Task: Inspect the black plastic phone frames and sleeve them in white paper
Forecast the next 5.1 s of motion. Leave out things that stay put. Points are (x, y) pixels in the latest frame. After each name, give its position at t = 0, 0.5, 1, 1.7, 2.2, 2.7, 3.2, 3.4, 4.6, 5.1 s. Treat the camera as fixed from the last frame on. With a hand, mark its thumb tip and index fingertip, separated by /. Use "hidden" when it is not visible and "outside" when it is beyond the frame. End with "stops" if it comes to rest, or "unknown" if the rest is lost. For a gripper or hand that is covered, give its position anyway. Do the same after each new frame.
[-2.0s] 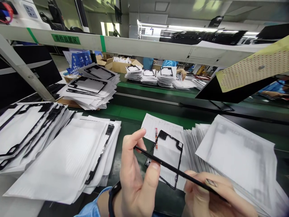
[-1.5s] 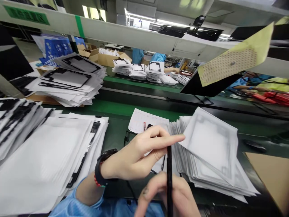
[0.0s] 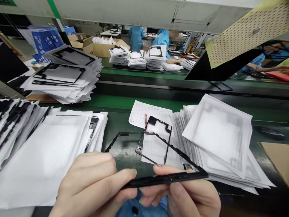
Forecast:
black plastic frame: (151, 158) (147, 160) (139, 150) (139, 163) (145, 170) hidden hidden hidden (136, 118) (138, 120)
left hand: (134, 184)/(133, 175) (128, 187)/(128, 178) (133, 184)/(132, 178) (130, 192)/(137, 184) (121, 200)/(132, 194) unknown

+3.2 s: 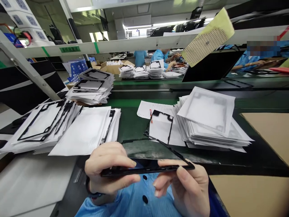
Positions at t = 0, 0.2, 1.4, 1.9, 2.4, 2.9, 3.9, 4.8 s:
black plastic frame: (147, 158) (150, 152) (142, 94) (143, 94) (142, 99) (144, 88) (155, 91) (155, 94)
left hand: (142, 175)/(138, 166) (137, 168)/(139, 161) unknown
right hand: (176, 164)/(159, 162) (177, 156)/(162, 153) (156, 99)/(152, 92) (157, 97)/(151, 94) (153, 105)/(155, 108) (156, 92)/(152, 92) (163, 95)/(154, 94) (161, 93)/(153, 95)

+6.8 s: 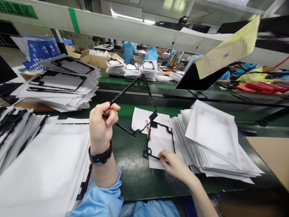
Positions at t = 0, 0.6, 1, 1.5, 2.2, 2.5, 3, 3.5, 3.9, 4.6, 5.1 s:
black plastic frame: (132, 107) (146, 109) (163, 124) (174, 134) (172, 136) (172, 134) (151, 130) (148, 112) (158, 115) (143, 103) (156, 135)
black plastic frame: (161, 142) (167, 129) (175, 131) (185, 137) (178, 137) (177, 145) (164, 132) (158, 112) (180, 109) (190, 100) (173, 113)
left hand: (110, 103)/(119, 108) (136, 109)/(145, 116) (150, 122)/(153, 140) (158, 132)/(168, 154) (165, 138)/(170, 157) (164, 136)/(169, 150) (172, 126)/(175, 133) (175, 113)/(174, 114) (162, 111)/(169, 107) (143, 101)/(148, 103) (171, 114)/(160, 120)
right hand: (162, 158)/(159, 160) (170, 128)/(169, 124) (168, 130)/(169, 125) (182, 132)/(182, 128) (178, 133)/(177, 134) (183, 133)/(178, 137) (157, 110)/(156, 121) (176, 121)/(167, 117) (183, 118)/(180, 115) (203, 114)/(199, 115) (193, 124)/(185, 124)

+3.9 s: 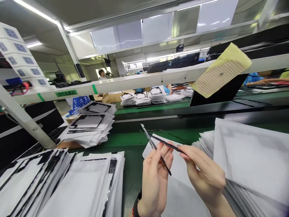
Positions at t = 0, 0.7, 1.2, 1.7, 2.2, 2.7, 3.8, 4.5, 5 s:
black plastic frame: (156, 151) (142, 138) (151, 177) (147, 160) (147, 171) (152, 179) (158, 185) (163, 181) (164, 180)
black plastic frame: (174, 143) (184, 133) (164, 150) (161, 156) (154, 169) (158, 175) (162, 183) (166, 177) (167, 177)
left hand: (159, 146)/(165, 141) (143, 136)/(147, 137) (163, 152)/(157, 157) (170, 168)/(146, 145) (175, 174)/(146, 148) (179, 181)/(146, 149) (159, 172)/(148, 150) (162, 177)/(150, 152) (164, 179)/(149, 153)
right hand: (183, 153)/(176, 150) (205, 146)/(199, 148) (190, 162)/(182, 162) (194, 179)/(185, 171) (186, 190)/(181, 184) (193, 190)/(185, 192) (211, 212)/(184, 197) outside/(187, 201) outside/(191, 203)

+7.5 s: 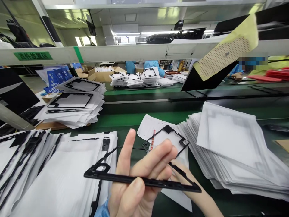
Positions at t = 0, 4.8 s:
black plastic frame: (167, 145) (169, 152)
left hand: (143, 168)/(119, 131) outside

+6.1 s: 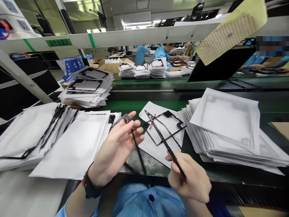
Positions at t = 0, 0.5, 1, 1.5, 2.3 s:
black plastic frame: (165, 143) (162, 146) (159, 162) (158, 171) (160, 164)
black plastic frame: (129, 143) (148, 152) (154, 173) (154, 174) (157, 167)
left hand: (132, 121)/(133, 113) (141, 122)/(146, 123) (148, 133)/(157, 133) (141, 138)/(147, 132) (130, 148)/(138, 141)
right hand: (176, 162)/(167, 156) (174, 177)/(159, 164) (175, 205)/(160, 200) (181, 207)/(171, 214) (196, 200)/(195, 204)

